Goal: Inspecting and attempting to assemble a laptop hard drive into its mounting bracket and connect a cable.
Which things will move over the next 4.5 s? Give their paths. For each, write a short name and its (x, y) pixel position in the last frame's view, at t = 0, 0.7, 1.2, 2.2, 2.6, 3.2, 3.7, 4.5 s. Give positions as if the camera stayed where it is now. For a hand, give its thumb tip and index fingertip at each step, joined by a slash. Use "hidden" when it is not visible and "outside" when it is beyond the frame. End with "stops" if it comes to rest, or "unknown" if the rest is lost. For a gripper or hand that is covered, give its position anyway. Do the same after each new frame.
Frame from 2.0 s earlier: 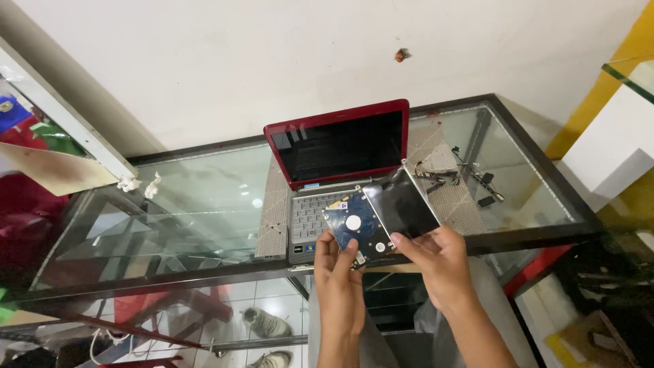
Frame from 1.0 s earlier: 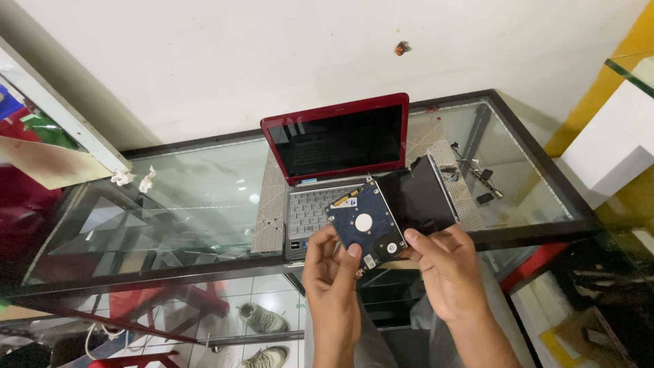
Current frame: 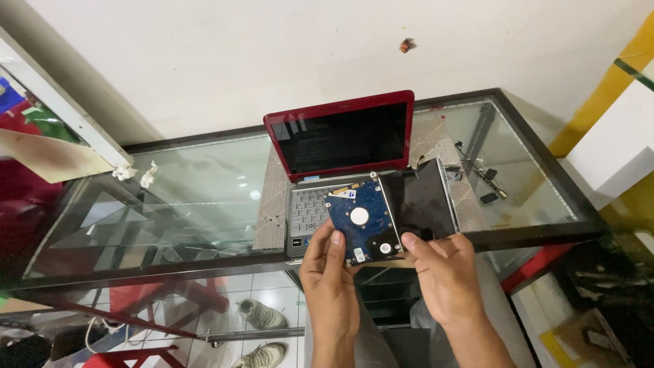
blue laptop hard drive: (364, 221) (373, 222) (356, 235) (367, 237) (379, 241) (403, 244) (407, 254) (413, 267)
black and silver drive bracket: (419, 202) (432, 200) (411, 223) (419, 222) (433, 207) (444, 206) (422, 198) (387, 224)
left hand: (338, 237)/(338, 218) (357, 248)/(344, 222) (352, 231)/(342, 225) (326, 232)/(336, 225) (337, 236)/(339, 223) (363, 243)/(357, 247) (360, 244)/(360, 229) (374, 252)/(369, 256)
right hand: (405, 241)/(444, 269) (398, 241)/(426, 261) (375, 253)/(382, 228) (387, 247)/(404, 206) (407, 245)/(401, 223) (427, 232)/(417, 212) (431, 235)/(425, 236) (427, 251)/(415, 232)

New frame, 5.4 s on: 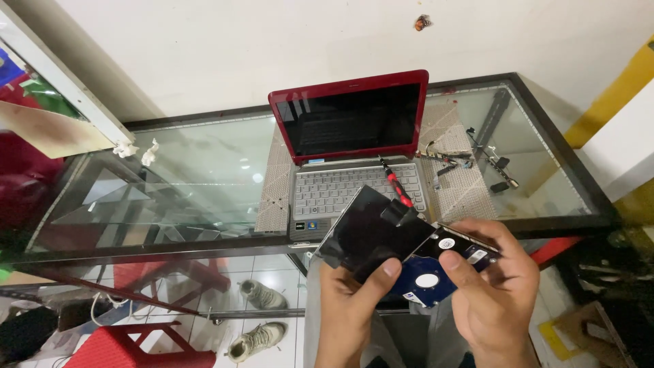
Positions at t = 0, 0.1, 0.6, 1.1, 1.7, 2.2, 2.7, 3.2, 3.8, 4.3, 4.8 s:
blue laptop hard drive: (439, 268) (440, 267) (417, 236) (406, 219) (402, 208) (374, 211) (393, 219) (388, 232) (360, 202) hidden hidden
black and silver drive bracket: (372, 233) (372, 232) (349, 219) (347, 217) (354, 205) (355, 186) (377, 194) (382, 210) (359, 191) (362, 203) (365, 211)
left hand: (396, 259)/(386, 229) (396, 260)/(386, 231) (377, 235)/(362, 210) (365, 230)/(358, 214) (328, 228)/(319, 217) (351, 225)/(343, 233) (374, 242)/(370, 228) (383, 252)/(372, 237) (352, 222)/(347, 220) (368, 228)/(356, 222) (356, 230)/(365, 225)
right hand: (449, 254)/(460, 227) (446, 253)/(461, 229) (421, 240)/(423, 213) (414, 228)/(416, 195) (413, 226)/(421, 216) (403, 229)/(387, 217) (408, 231)/(430, 197) (414, 234)/(432, 203) (386, 223)/(390, 195) (391, 223)/(393, 192) (394, 225)/(387, 210)

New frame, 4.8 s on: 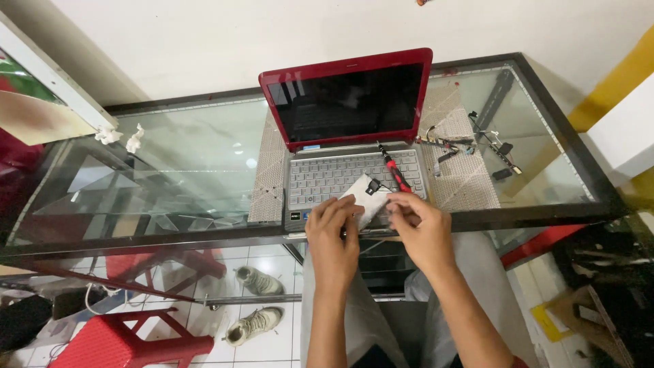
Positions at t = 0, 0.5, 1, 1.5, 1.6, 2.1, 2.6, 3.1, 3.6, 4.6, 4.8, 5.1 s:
blue laptop hard drive: hidden hidden hidden (354, 193) (361, 193) (356, 196) (357, 194) (358, 193) (359, 192) (365, 187) stops
black and silver drive bracket: (364, 198) (370, 202) (366, 202) (370, 199) (380, 207) (361, 192) (359, 198) (365, 202) (364, 187) (368, 183) stops
red and black screwdriver: (395, 172) (395, 172) (421, 154) (456, 162) (467, 163) (475, 166) (496, 166) (556, 171) hidden (387, 240) hidden hidden
left hand: (354, 218)/(364, 213) (368, 236)/(357, 202) (363, 236)/(351, 192) (359, 227)/(318, 182) (365, 229)/(352, 187) (358, 213)/(327, 187) (362, 236)/(354, 209) (373, 238)/(374, 210) (357, 216)/(352, 194) (358, 219)/(356, 198) (364, 222)/(362, 203) (358, 218)/(358, 199)
right hand: (394, 213)/(386, 197) (422, 193)/(431, 176) (414, 187)/(417, 155) (423, 183)/(424, 172) (427, 184)/(428, 171) (426, 184)/(428, 172) (444, 183)/(460, 163) (449, 179)/(449, 168) (425, 197)/(425, 189) (385, 224)/(389, 188) (381, 221)/(388, 188) (395, 206)/(408, 181)

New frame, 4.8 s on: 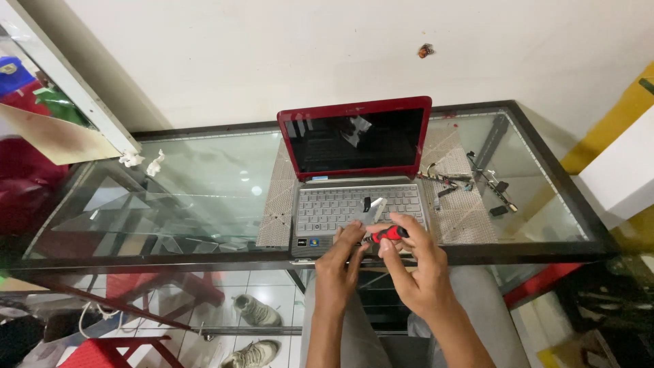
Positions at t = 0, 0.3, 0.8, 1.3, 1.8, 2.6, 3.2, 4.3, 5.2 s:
blue laptop hard drive: (370, 215) (368, 216) (368, 215) hidden hidden (355, 227) (356, 224) stops
black and silver drive bracket: (373, 212) (371, 213) (371, 210) (361, 220) (359, 222) (356, 225) (357, 222) stops
red and black screwdriver: (388, 235) (399, 228) (382, 226) (362, 215) (342, 213) (348, 204) (347, 199) (355, 199) (353, 198)
left hand: (368, 249)/(366, 230) (361, 245)/(363, 227) (361, 245)/(362, 225) (355, 240)/(352, 221) (346, 237)/(349, 242) (353, 233)/(354, 225) stops
right hand: (383, 248)/(390, 217) (397, 234)/(409, 211) (386, 234)/(390, 203) (359, 217)/(360, 185) (336, 229)/(329, 196) (349, 207)/(328, 180) (349, 196)/(330, 171) (350, 199)/(349, 173) (349, 193)/(343, 169)

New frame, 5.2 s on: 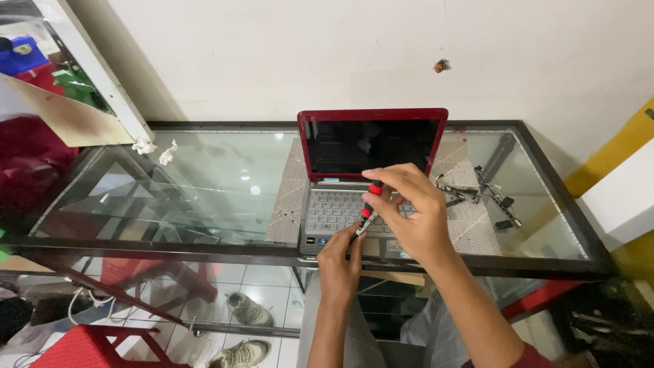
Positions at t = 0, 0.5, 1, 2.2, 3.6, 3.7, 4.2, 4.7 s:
black and silver drive bracket: (368, 221) (368, 218) (370, 218) (362, 223) (362, 218) (362, 217) (356, 220) (355, 220)
red and black screwdriver: (371, 199) (371, 195) (376, 194) (383, 202) stops
left hand: (363, 234)/(364, 223) (361, 236)/(361, 221) (362, 236)/(361, 221) (361, 235)/(360, 218) (348, 224)/(349, 216) (348, 222)/(349, 215) (343, 213)/(341, 209) (291, 203)/(284, 206)
right hand: (368, 194)/(364, 171) (381, 188)/(370, 168) (385, 191)/(377, 162) (371, 223)/(362, 217) (371, 226)/(369, 225) (371, 226)/(369, 226) (372, 225)/(365, 221) (368, 224)/(358, 214)

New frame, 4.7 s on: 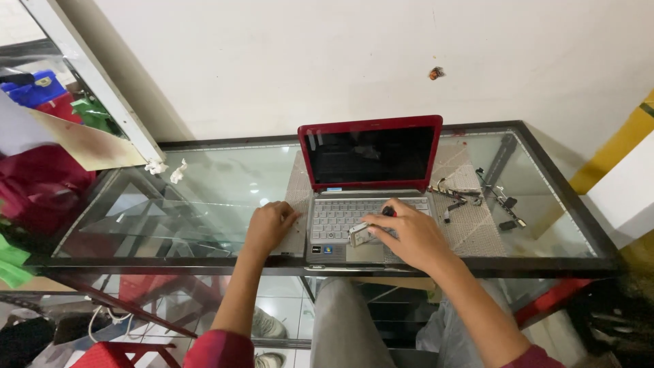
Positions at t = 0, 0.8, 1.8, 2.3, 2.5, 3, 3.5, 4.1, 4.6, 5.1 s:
blue laptop hard drive: (362, 235) (368, 237) (394, 248) (403, 246) (403, 243) (398, 250) (398, 250) (398, 250) (398, 250) hidden
black and silver drive bracket: (360, 228) (370, 235) (399, 242) (441, 218) (450, 225) (421, 220) (403, 227) (400, 230) (403, 224) (396, 235)
red and black screwdriver: (388, 212) (401, 217) (442, 233) (455, 267) (461, 282) (459, 252) (448, 260) (455, 255) (452, 259) (446, 259)
left hand: (298, 214)/(292, 217) (352, 243)/(346, 226) (389, 267)/(368, 233) (400, 272)/(383, 229) (394, 263)/(388, 241) (404, 241)/(388, 215) (385, 242)/(380, 232) (383, 242)/(378, 231) (391, 246)/(385, 230) (382, 246)/(370, 226)
right hand: (373, 231)/(363, 222) (386, 238)/(376, 225) (418, 259)/(414, 240) (458, 229)/(464, 215) (468, 223)/(478, 205) (439, 234)/(474, 192) (423, 239)/(427, 225) (426, 240)/(429, 232) (416, 253)/(422, 239) (413, 257)/(417, 251)

